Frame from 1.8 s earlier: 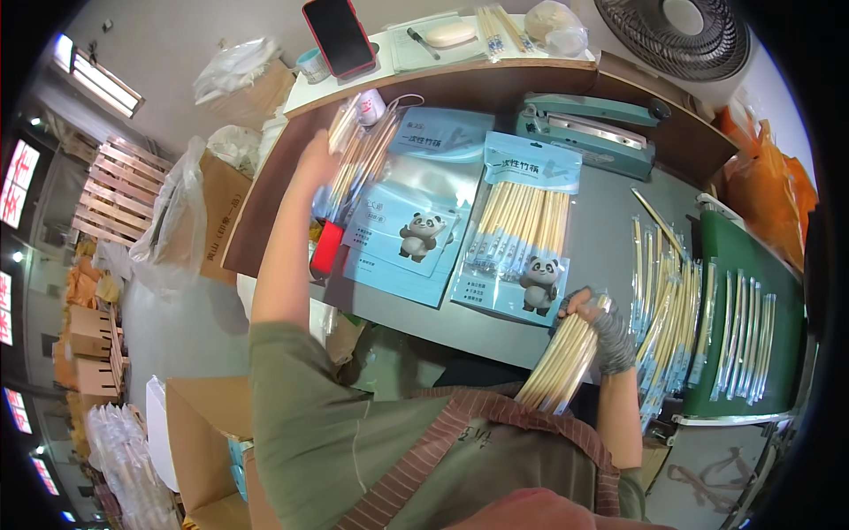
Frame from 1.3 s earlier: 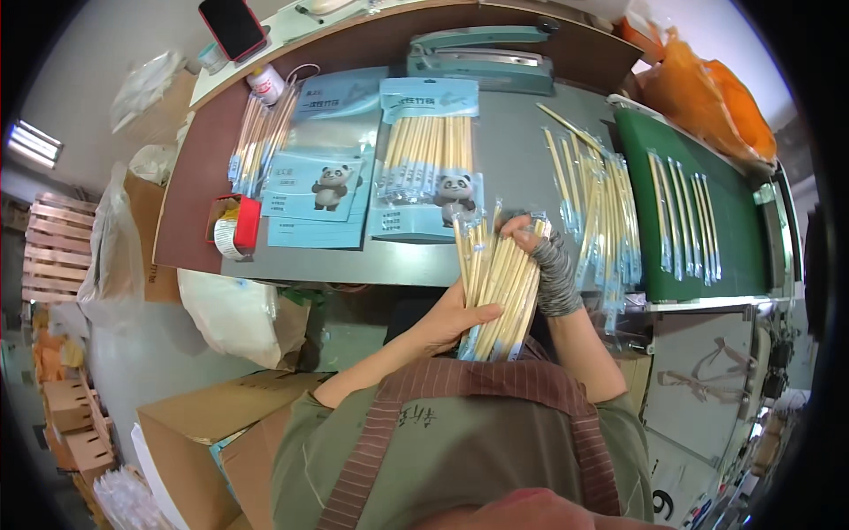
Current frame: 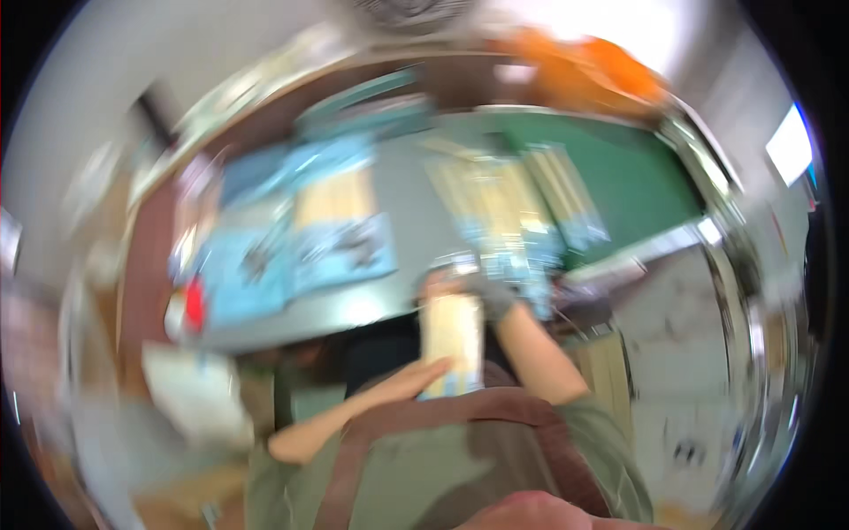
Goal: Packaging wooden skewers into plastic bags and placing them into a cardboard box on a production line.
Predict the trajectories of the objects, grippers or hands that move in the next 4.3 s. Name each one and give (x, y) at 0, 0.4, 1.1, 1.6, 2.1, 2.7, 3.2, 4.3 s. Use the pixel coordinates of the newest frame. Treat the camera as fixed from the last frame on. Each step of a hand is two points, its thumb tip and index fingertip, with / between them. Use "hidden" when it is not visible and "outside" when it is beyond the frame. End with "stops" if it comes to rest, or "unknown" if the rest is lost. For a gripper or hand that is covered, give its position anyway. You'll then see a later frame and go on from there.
bundle of wrapped bamboo sticks: (452, 338) (437, 328) (416, 309) (401, 302) (381, 310) (422, 350) (407, 321) (325, 141)
blue panda plastic bag: (252, 232) (242, 240) (294, 222) (338, 209) (332, 210) (346, 262) (398, 262) (308, 116)
left hand: (449, 364)/(457, 362) (236, 274)/(228, 277) (196, 236)/(194, 222) (391, 244)/(399, 243) (371, 268)/(374, 250) (401, 335)/(401, 320) (410, 364)/(413, 338) (219, 71)/(233, 65)
right hand: (445, 289)/(428, 294) (413, 267)/(414, 281) (414, 268)/(412, 274) (400, 242)/(391, 257) (368, 252)/(368, 240) (420, 333)/(409, 318) (454, 372)/(459, 351) (345, 36)/(354, 40)

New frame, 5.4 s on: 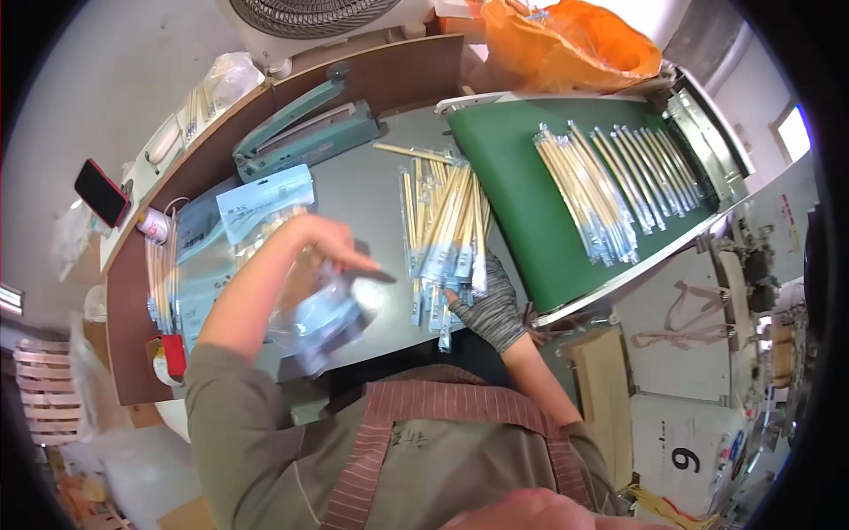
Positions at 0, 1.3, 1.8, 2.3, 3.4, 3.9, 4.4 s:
bundle of wrapped bamboo sticks: (308, 302) (284, 355) (284, 355) (284, 355) hidden (234, 294) (236, 335)
blue panda plastic bag: (302, 289) (239, 273) (239, 273) (239, 273) (209, 298) (220, 283) (201, 321)
bundle of wrapped bamboo sticks: (448, 232) (375, 265) (370, 268) (331, 288) (377, 277) stops
left hand: (367, 271)/(339, 270) (301, 242)/(297, 228) (244, 242)/(251, 221) (239, 382)/(210, 369) (168, 316)/(161, 304) (89, 264)/(95, 239) (149, 370)/(142, 372)
right hand: (450, 292)/(471, 250) (388, 228)/(414, 192) (380, 218)/(404, 186) (325, 260)/(323, 227) (184, 361)/(178, 340) (160, 215)/(165, 217) (174, 250)/(176, 264)

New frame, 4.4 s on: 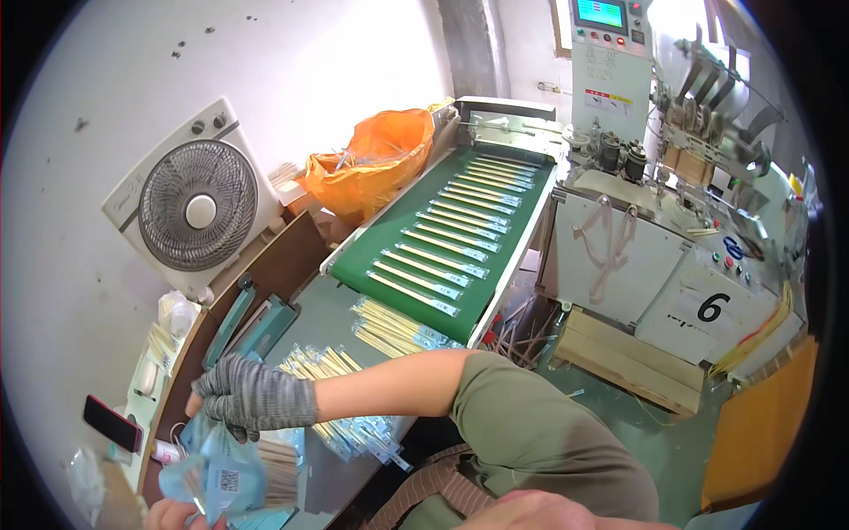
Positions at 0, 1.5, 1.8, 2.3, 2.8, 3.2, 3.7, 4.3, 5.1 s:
bundle of wrapped bamboo sticks: (269, 470) (256, 420) stops
blue panda plastic bag: (239, 470) (257, 419) stops
bundle of wrapped bamboo sticks: (338, 397) (346, 410) (346, 423) (349, 413) (277, 368) (312, 386) (307, 420) (458, 395) (543, 326)
left hand: (212, 515)/(206, 513) (338, 379)/(304, 381) (321, 381)/(286, 388) (338, 390)/(319, 383) (312, 409)/(277, 390) (323, 419)/(296, 397) (344, 450)/(329, 432) (436, 456)/(462, 428) (525, 391)/(534, 375)
right hand: (204, 407)/(207, 420) (341, 375)/(342, 350) (334, 376)/(344, 348) (339, 381)/(344, 366) (288, 405)/(281, 376) (305, 414)/(283, 356) (325, 450)/(293, 390) (500, 361)/(463, 319) (721, 274)/(733, 266)

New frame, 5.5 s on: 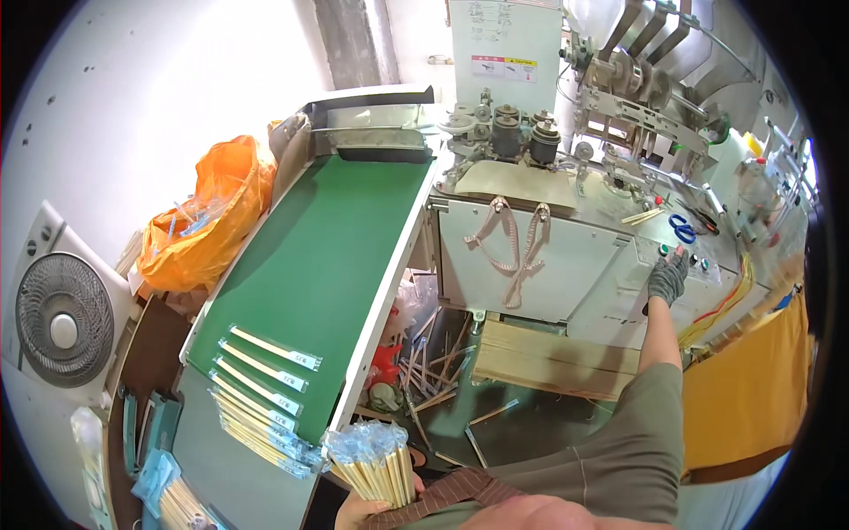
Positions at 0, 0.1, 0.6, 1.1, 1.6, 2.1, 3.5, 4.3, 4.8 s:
bundle of wrapped bamboo sticks: (373, 464) (374, 462) (377, 484) outside outside outside (344, 518) (229, 457) (247, 410)
blue panda plastic bag: outside outside outside outside outside outside (222, 510) (228, 469) (252, 416)
left hand: (387, 503)/(406, 459) (386, 502)/(406, 459) (383, 527)/(399, 482) outside/(329, 519) outside outside (280, 525)/(260, 512) outside outside
right hand: (667, 259)/(681, 246) (667, 261)/(682, 249) (517, 339)/(508, 294) (267, 523)/(276, 529) (243, 520)/(260, 526) (240, 511)/(256, 517) (288, 493)/(287, 491) (293, 486)/(286, 476) (320, 457)/(317, 438)

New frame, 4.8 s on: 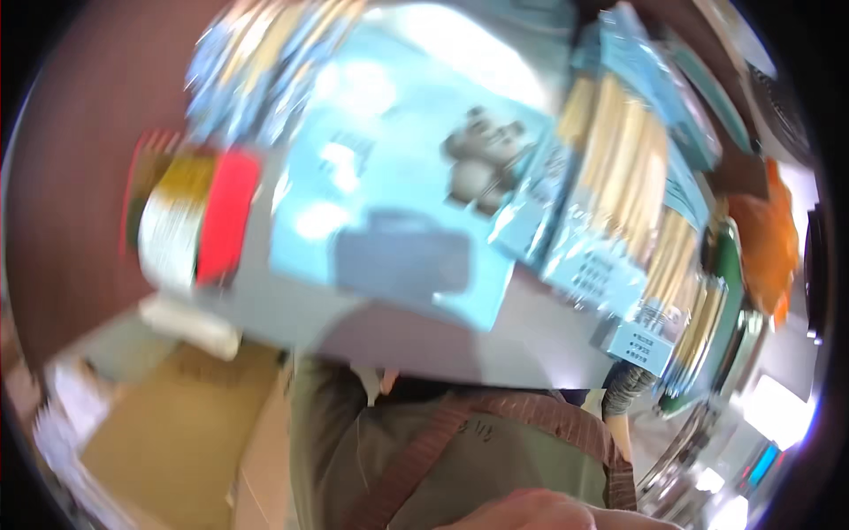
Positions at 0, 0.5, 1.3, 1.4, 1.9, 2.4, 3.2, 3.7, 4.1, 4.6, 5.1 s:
bundle of wrapped bamboo sticks: (670, 262) (658, 282) (668, 256) (673, 246) (668, 253) (662, 249) (698, 292) stops
blue panda plastic bag: (666, 272) (656, 281) (670, 272) (675, 260) (669, 259) (661, 253) (694, 295) stops
small handful of wrapped bamboo sticks: hidden hidden hidden hidden outside outside (711, 327) (625, 410) (637, 418) (635, 434) (679, 452)
left hand: (376, 250)/(373, 243) (383, 315)/(384, 309) (631, 318)/(639, 304) (651, 302)/(658, 285) (504, 96)/(498, 69) (325, 2)/outside (625, 320)/(619, 280) (565, 415)/(566, 387) (565, 423)/(567, 399) (583, 428)/(583, 412) (615, 405)/(615, 389)
right hand: (630, 359)/(641, 351) (635, 370)/(634, 353) (648, 342)/(665, 330) (638, 335)/(666, 323) (656, 350)/(674, 333) (655, 349)/(672, 329) (642, 394)/(664, 368) (617, 389)/(606, 371) (633, 390)/(633, 364) (622, 408)/(617, 372) (651, 430)/(646, 404)

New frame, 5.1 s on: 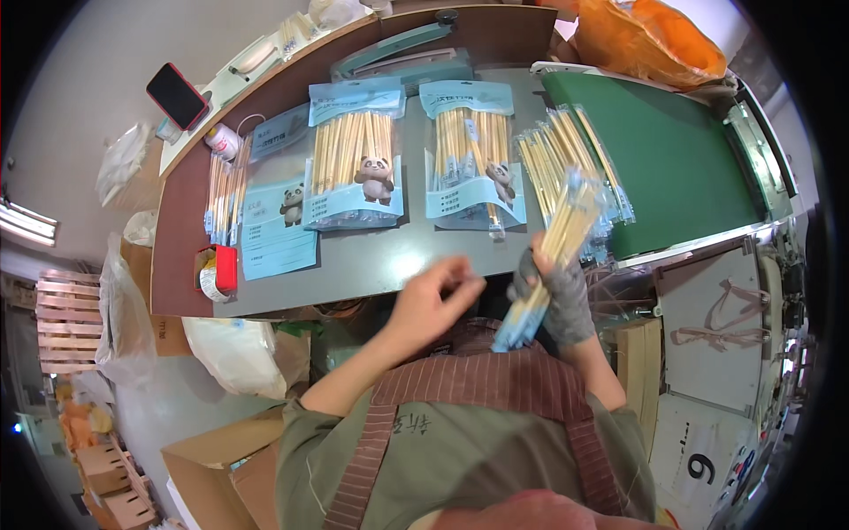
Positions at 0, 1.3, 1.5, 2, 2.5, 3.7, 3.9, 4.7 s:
bundle of wrapped bamboo sticks: (353, 154) (353, 154) (353, 154) (353, 154) (353, 154) (349, 192) (336, 182) (376, 253)
blue panda plastic bag: (353, 155) (353, 155) (353, 155) (353, 155) (353, 155) (336, 134) (324, 127) (385, 266)
bundle of wrapped bamboo sticks: (471, 148) (488, 176) (482, 175) (427, 106) (502, 130) (411, 180) stops
blue panda plastic bag: (471, 155) (488, 173) (480, 172) (436, 95) (484, 81) (422, 187) stops
small handful of wrapped bamboo sticks: (553, 258) (529, 213) hidden hidden hidden hidden hidden hidden
left hand: (471, 278)/(471, 268) (514, 254)/(519, 233) (501, 260)/(508, 238) (366, 59)/(378, 51) (394, 59)/(381, 49) (219, 98)/(235, 74) (216, 107)/(236, 78) (357, 339)/(374, 336)
right hand: (525, 272)/(514, 257) (535, 268)/(543, 238) (533, 245)/(552, 212) (528, 68)/(516, 43) outside (361, 21)/(348, 19) (366, 24)/(344, 19) (438, 248)/(416, 269)

